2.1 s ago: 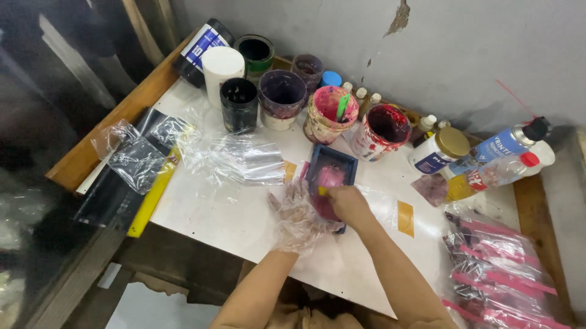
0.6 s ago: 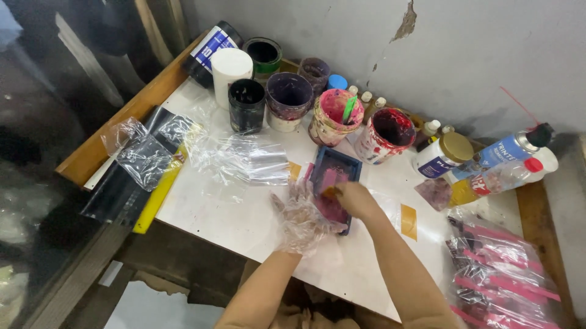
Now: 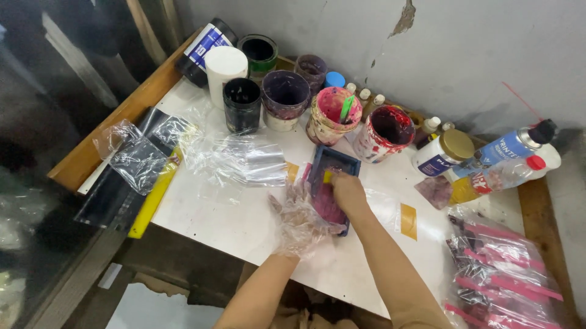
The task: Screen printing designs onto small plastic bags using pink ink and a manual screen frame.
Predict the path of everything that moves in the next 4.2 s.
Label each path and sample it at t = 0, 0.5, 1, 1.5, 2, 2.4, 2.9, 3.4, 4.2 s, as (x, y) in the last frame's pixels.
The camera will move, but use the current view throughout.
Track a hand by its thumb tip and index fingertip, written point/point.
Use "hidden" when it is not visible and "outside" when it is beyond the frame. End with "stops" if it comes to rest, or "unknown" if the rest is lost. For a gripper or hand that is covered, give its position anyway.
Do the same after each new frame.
small yellow squeegee: (329, 177) (326, 198) (344, 168) (342, 174) (351, 218) (368, 237) (368, 268) (373, 239) (373, 239)
left hand: (325, 200)/(320, 177) (316, 201)/(319, 176) (347, 224)/(312, 176) (350, 218)/(307, 174) (322, 210)/(320, 181) (317, 214)/(318, 180) (284, 194)/(281, 190) (295, 179)/(281, 185) (299, 179)/(281, 182)
right hand: (336, 183)/(333, 184) (330, 212)/(327, 212) (343, 171)/(339, 170) (339, 175)/(335, 175) (335, 206)/(328, 206) (343, 205)/(340, 202) (330, 228)/(333, 211) (350, 212)/(359, 204) (344, 216)/(352, 205)

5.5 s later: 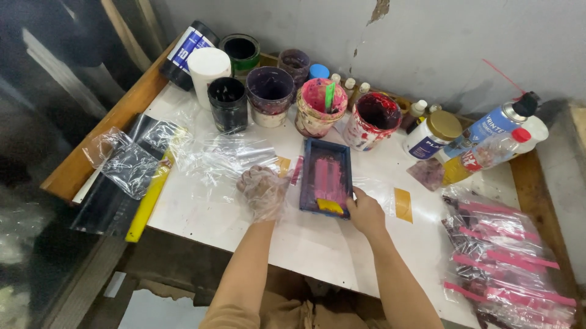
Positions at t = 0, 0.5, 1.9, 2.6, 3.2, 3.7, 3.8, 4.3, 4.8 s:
blue screen printing frame: (326, 178) (333, 173) (346, 185) stops
left hand: (285, 172)/(267, 175) (273, 171)/(266, 174) (278, 166)/(268, 179) (277, 168)/(269, 178) (286, 172)/(271, 180) (275, 166)/(269, 175) (275, 168)/(269, 176) (280, 167)/(269, 180) (305, 184)/(287, 180)
right hand: (347, 199)/(350, 189) (358, 189)/(357, 180) (364, 211)/(370, 201) (364, 210)/(370, 200) (363, 211)/(370, 201) (365, 211)/(372, 201) (364, 211)/(371, 201) (365, 208)/(372, 202) (354, 231)/(358, 210)

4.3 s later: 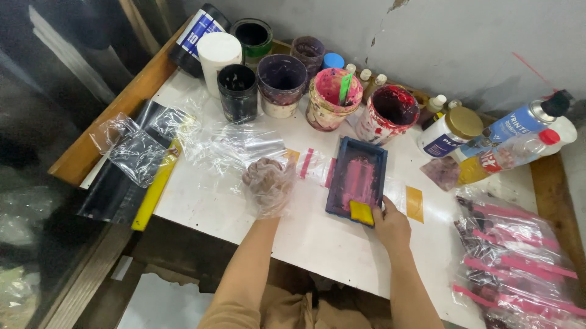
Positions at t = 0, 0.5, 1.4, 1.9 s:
small yellow squeegee: (362, 213) (362, 213) (385, 193) (387, 197)
left hand: (290, 160)/(277, 173) (315, 180)/(296, 174) (349, 233)/(352, 214) (349, 230)/(354, 221)
right hand: (375, 207)/(383, 199) (363, 230)/(368, 208) (368, 189)/(367, 187) (365, 203)/(361, 200)

